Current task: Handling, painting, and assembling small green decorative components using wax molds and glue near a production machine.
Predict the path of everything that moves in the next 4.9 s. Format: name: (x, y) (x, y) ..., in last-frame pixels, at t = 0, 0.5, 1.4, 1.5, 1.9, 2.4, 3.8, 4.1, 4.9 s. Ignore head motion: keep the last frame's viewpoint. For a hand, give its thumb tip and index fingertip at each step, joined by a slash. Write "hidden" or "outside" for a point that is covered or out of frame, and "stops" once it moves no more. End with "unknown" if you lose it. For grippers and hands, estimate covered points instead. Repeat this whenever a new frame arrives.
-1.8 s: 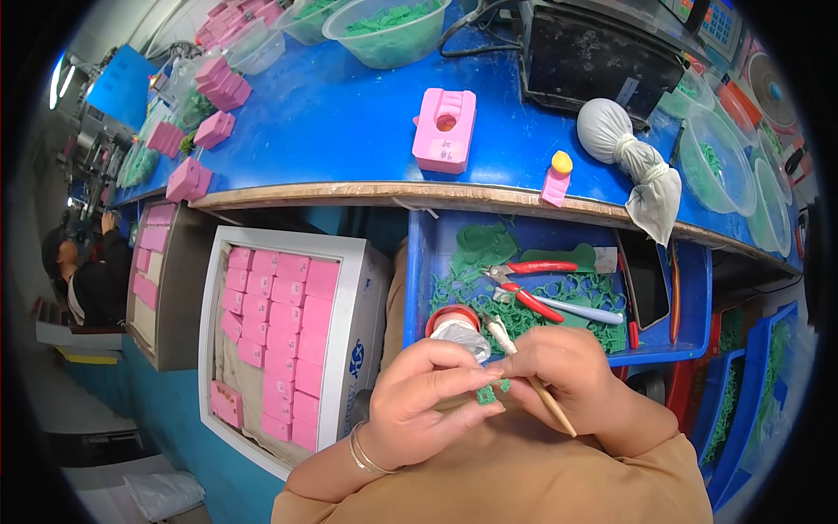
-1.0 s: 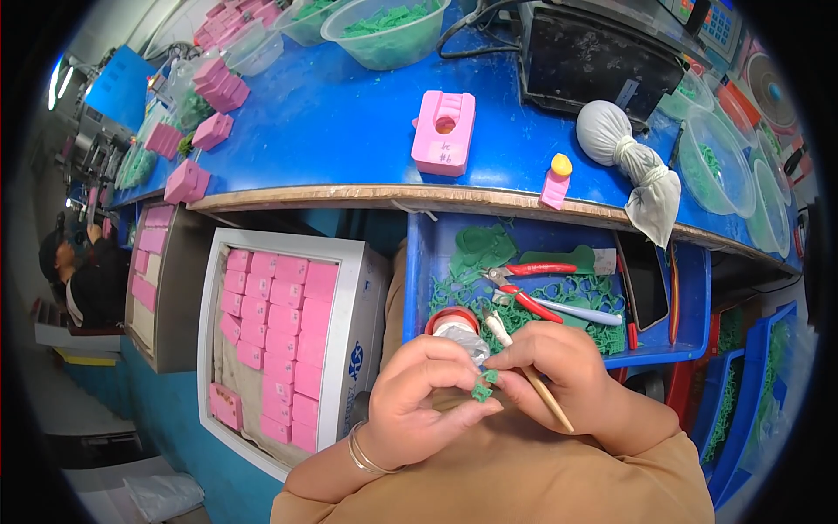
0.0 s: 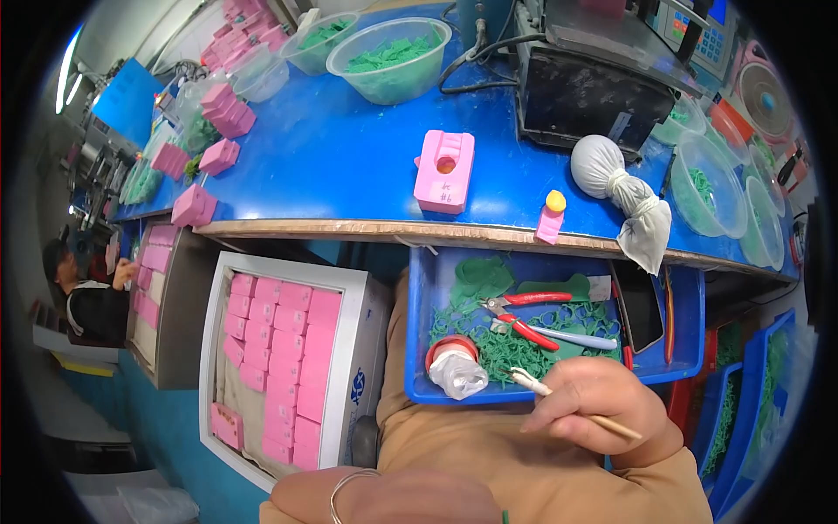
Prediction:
green wax ring pattern: (504, 516) (462, 389) (476, 376) (476, 378) (489, 404) (485, 406) (686, 292) hidden hidden
wooden-handled brush: (579, 409) (522, 403) (532, 397) (532, 393) (543, 397) (535, 400) (723, 312) (793, 254) (672, 213)
left hand: outside (461, 395)/(451, 389) (474, 399)/(480, 378) (475, 401)/(478, 383) (482, 410)/(481, 388) (488, 421)/(487, 389) (459, 398)/(451, 412) (479, 383)/(463, 412) (501, 330)/(507, 301)
right hand: (547, 445)/(531, 430) (484, 427)/(489, 409) (488, 405)/(502, 396) (487, 407)/(500, 396) (497, 406)/(503, 389) (493, 410)/(500, 397) (674, 304)/(691, 310) (792, 234)/(790, 236) (658, 253)/(665, 219)

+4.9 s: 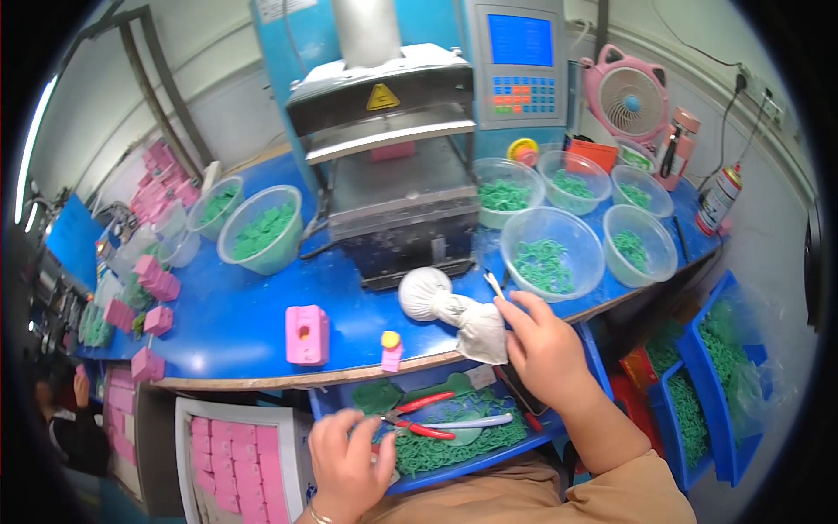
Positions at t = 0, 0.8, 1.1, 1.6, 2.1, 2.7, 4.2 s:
wooden-handled brush: (505, 303) (479, 305) stops
pink rubber mold: (306, 334) (354, 436) (327, 455) (338, 480) (340, 479) (361, 461) (342, 459)
white cloth powder pouch: (453, 309) (453, 309) (453, 309) (453, 309) (453, 309) (453, 309) (385, 445)
left hand: (382, 439)/(371, 420) (383, 463)/(370, 412) (300, 439)/(335, 421) (295, 456)/(342, 455) (282, 441)/(343, 451) (399, 474)/(378, 434) (278, 446)/(323, 420)
right hand: (511, 336)/(505, 307) (381, 465)/(356, 443) (380, 511)/(373, 498) (359, 469)/(358, 459) (372, 459)/(377, 448) (359, 487)/(357, 479) (411, 455)/(413, 422)

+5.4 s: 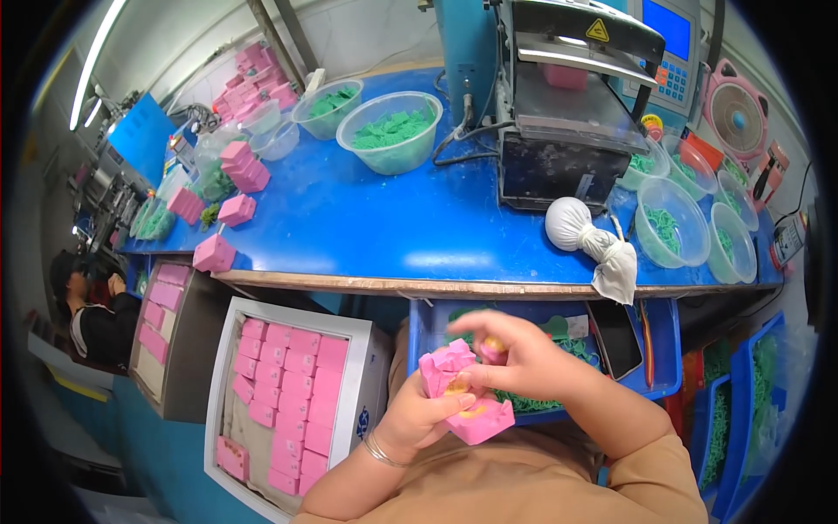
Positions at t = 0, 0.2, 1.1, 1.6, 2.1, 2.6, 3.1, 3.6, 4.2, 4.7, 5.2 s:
pink rubber mold: (461, 390) (467, 389) (470, 397) (468, 404) (492, 437) (488, 397) (469, 411) (462, 412) (466, 405) (473, 385) (474, 400)
pink mold insert with yellow tip: (492, 350) (502, 356) (506, 377) (481, 395) (482, 395) (482, 395) (474, 400) (467, 405) (467, 397) hidden hidden
left hand: (466, 396)/(469, 356) (475, 390)/(471, 356) (452, 396)/(450, 375) (456, 400)/(475, 371) (495, 428)/(493, 406) (473, 399)/(468, 377) (477, 398)/(468, 376) (470, 392)/(467, 372) (455, 388)/(469, 358) (476, 400)/(479, 354) (483, 433)/(481, 368)
right hand: (465, 376)/(467, 343) (464, 382)/(473, 354) (514, 372)/(508, 347) (493, 422)/(491, 398) (464, 401)/(479, 391) (475, 393)/(475, 376) (469, 420)/(482, 400) (466, 426)/(483, 403) (481, 403)/(489, 381) (488, 402)/(494, 376) (489, 404)/(479, 372)

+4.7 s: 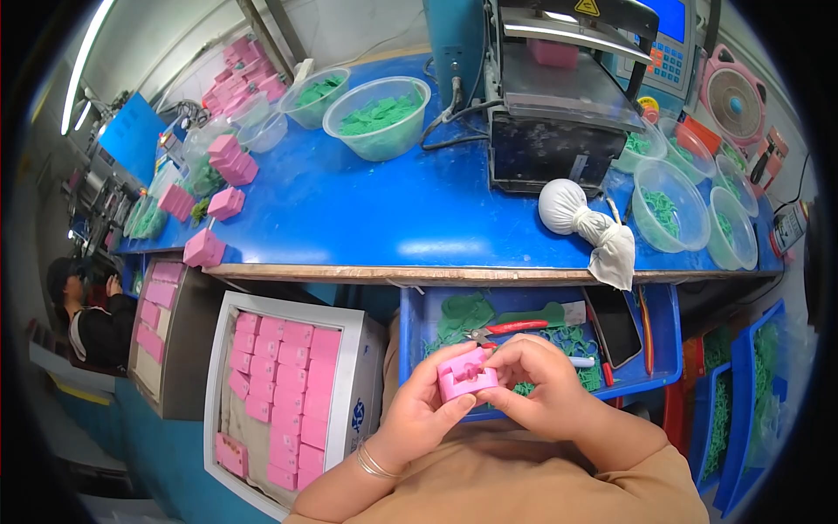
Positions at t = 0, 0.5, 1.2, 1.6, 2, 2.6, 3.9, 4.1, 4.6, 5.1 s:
pink rubber mold: (466, 376) (468, 392) (466, 371) (358, 325) (324, 312) (356, 212) (532, 218) (592, 113) (560, 59) hidden
clear acrylic plate: (564, 86) (564, 86) (564, 86) (566, 99) (581, 234) (488, 291) (535, 299) (604, 201) (565, 95) (562, 103)
pink rubber mold: (553, 54) (553, 54) (553, 54) (564, 61) (590, 175) (377, 219) (346, 208) (367, 212) (400, 221) (406, 227)
left hand: (469, 392)/(472, 344) (477, 425)/(474, 358) (484, 403)/(452, 317) (329, 327)/(375, 310) (385, 350)/(307, 264) (380, 243)/(347, 179) (373, 240)/(332, 201) (381, 233)/(358, 199) (412, 247)/(387, 214) (408, 256)/(389, 219)
right hand: (481, 394)/(487, 367) (483, 396)/(472, 362) (507, 303)/(482, 268) (615, 114)/(580, 139) (630, 280)/(573, 246) (540, 342)/(499, 313) (603, 369)/(547, 313) (663, 271)/(598, 217) (625, 116)/(593, 118) (605, 111)/(574, 139)

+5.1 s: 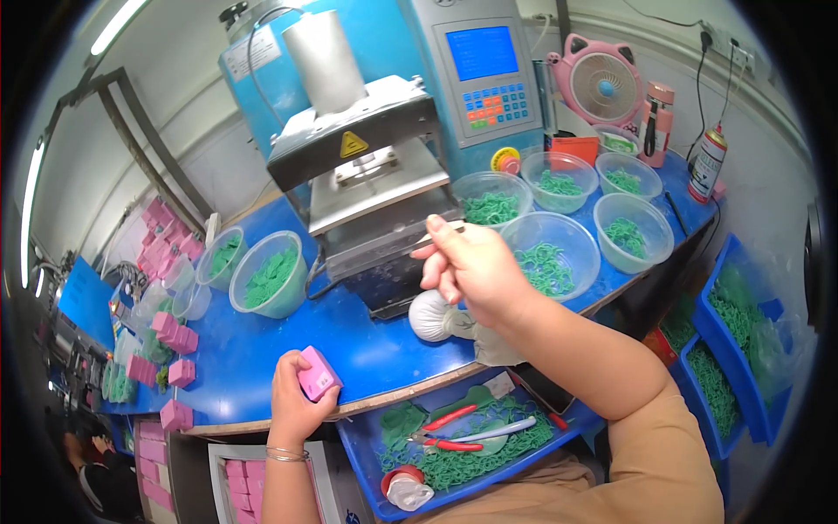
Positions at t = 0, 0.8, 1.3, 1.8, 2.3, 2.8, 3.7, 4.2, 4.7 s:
pink rubber mold: (316, 373) (316, 372) (279, 492) outside hidden hidden outside stops
pink rubber mold: (234, 468) (234, 468) (234, 468) (234, 468) (234, 468) (233, 467) (348, 483) (348, 507) (330, 492)
pink mold insert with yellow tip: hidden hidden hidden hidden hidden hidden hidden (377, 498) (399, 364)
left hand: (333, 391)/(304, 367) (343, 385)/(293, 352) (309, 491)/(261, 487) outside (261, 518)/(244, 513) (256, 470)/(233, 468) (401, 484)/(357, 448) (406, 502)/(379, 479) (344, 490)/(340, 454)
right hand: (433, 216)/(419, 253) (423, 230)/(412, 268) (401, 381)/(421, 380) (411, 368)/(429, 372) (421, 366)/(435, 370) (428, 369)/(439, 375) (384, 502)/(381, 465) (398, 484)/(411, 493) (423, 365)/(413, 388)

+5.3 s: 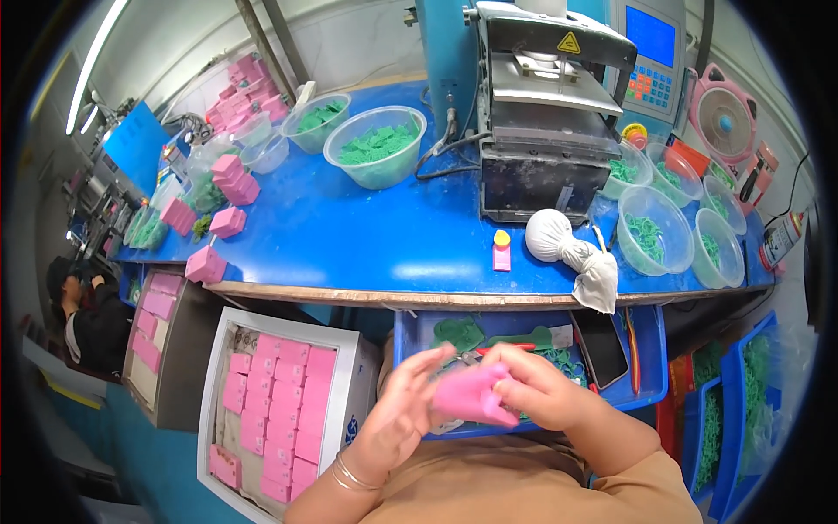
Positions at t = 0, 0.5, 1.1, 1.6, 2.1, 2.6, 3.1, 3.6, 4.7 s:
pink rubber mold: (473, 394) (415, 402) (431, 421) (441, 417) (443, 412) (448, 418) (451, 420) (444, 407) (427, 249)
green wax ring pattern: hidden (414, 379) (442, 412) (446, 409) (445, 409) (445, 409) (456, 410) (457, 410) (474, 365)
left hand: (445, 423)/(445, 353) (363, 351)/(433, 370) (375, 368)/(447, 371) (405, 370)/(451, 370) (450, 390)/(453, 361) (426, 382)/(457, 363) (420, 390)/(459, 363) (439, 409)/(447, 363) (487, 381)/(484, 363)
right hand: (491, 382)/(475, 378) (456, 466)/(454, 458) (458, 414)/(453, 403) (456, 395)/(458, 387) (458, 404)/(456, 376) (469, 419)/(462, 408) (473, 411)/(470, 403) (485, 423)/(470, 399) (499, 381)/(488, 331)

